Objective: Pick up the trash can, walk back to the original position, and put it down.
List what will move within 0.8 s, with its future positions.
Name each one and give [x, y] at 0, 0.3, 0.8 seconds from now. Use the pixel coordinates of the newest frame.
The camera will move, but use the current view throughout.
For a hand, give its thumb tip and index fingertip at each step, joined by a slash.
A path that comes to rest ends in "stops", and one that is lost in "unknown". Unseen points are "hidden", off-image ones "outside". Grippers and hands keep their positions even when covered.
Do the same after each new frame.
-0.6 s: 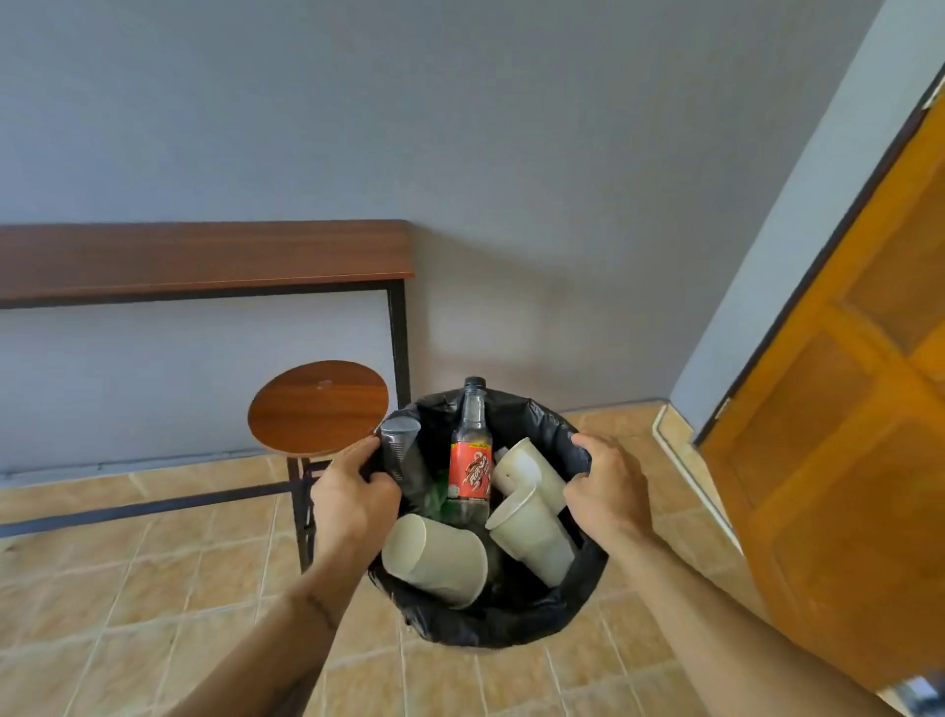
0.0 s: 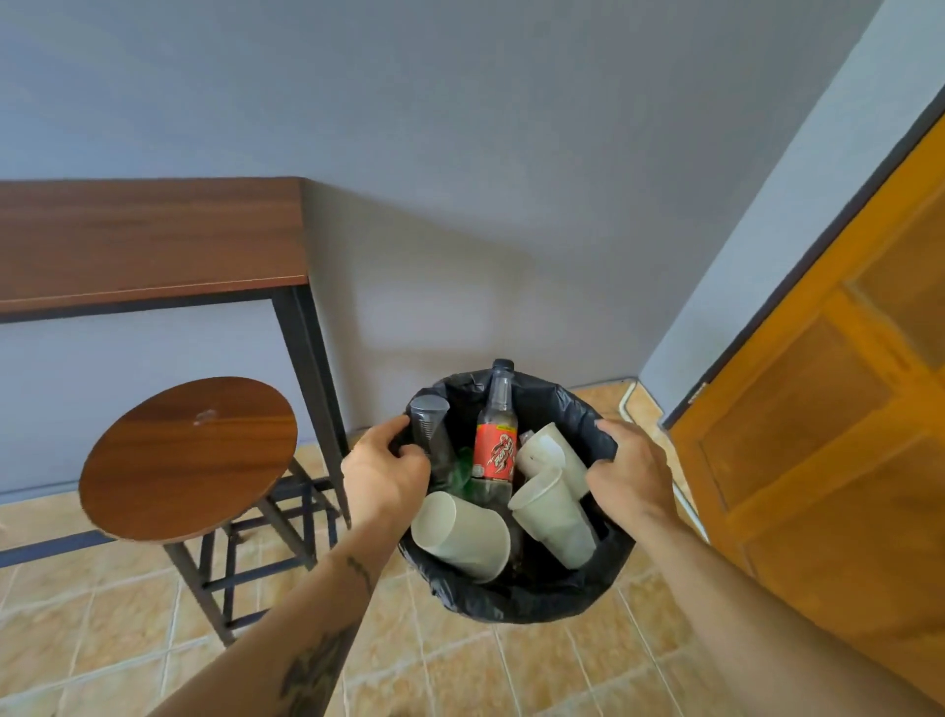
black-lined trash can filled with cups and bottles: [509, 495] [505, 437] [460, 431]
left hand: [405, 447]/[410, 412] [423, 401]/[423, 374] [407, 412]/[401, 404]
right hand: [602, 465]/[598, 416] [575, 413]/[574, 380] [500, 413]/[496, 396]

